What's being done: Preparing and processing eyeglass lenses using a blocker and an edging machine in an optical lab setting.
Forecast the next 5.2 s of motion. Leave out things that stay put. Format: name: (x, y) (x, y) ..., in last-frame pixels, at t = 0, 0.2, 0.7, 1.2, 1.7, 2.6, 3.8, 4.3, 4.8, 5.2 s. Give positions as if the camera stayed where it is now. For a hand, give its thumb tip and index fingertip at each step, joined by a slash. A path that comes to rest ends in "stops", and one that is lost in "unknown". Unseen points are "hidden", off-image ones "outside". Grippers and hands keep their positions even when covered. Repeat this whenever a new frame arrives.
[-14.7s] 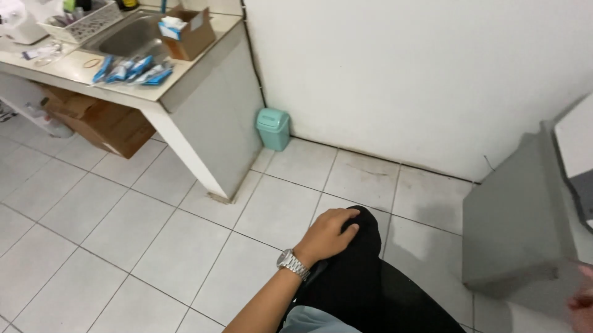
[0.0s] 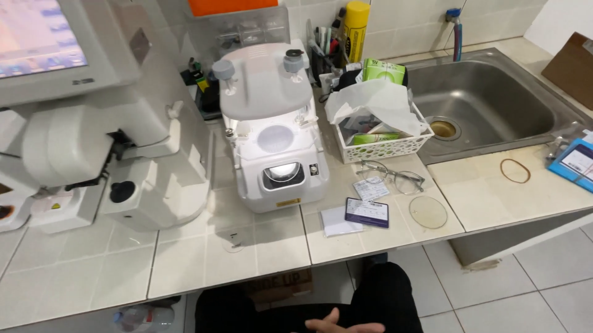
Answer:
small clear marked lens: (233, 241) (233, 241) (233, 241) (233, 241) (235, 250) (237, 255) (265, 234) (275, 192) (283, 157) (288, 133)
left hand: (305, 300)/(332, 304) (308, 292)/(347, 284) (351, 239)/(325, 211) (290, 235)/(264, 221) (250, 249)/(228, 226) (238, 253)/(234, 247) (259, 235)/(264, 239) (293, 261)/(303, 275) (287, 238)/(279, 267) (243, 206)/(243, 187)
right hand: outside/(266, 330) (339, 327)/(318, 308) (421, 193)/(413, 177) (395, 228)/(382, 209) (385, 262)/(366, 255) (255, 256)/(241, 240) (276, 225)/(278, 230) unknown

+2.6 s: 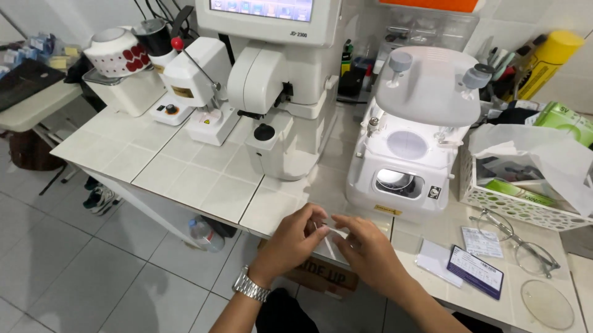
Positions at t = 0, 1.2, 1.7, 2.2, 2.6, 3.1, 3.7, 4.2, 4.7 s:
small clear marked lens: (326, 228) (367, 225) (391, 192) (411, 164) (425, 144) (415, 141) stops
left hand: (328, 228)/(326, 220) (362, 223)/(361, 228) (382, 263)/(382, 280) (380, 239)/(361, 260) (356, 190)/(361, 174) (386, 153)/(398, 138) stops
right hand: (337, 238)/(332, 218) (377, 222)/(375, 227) unknown

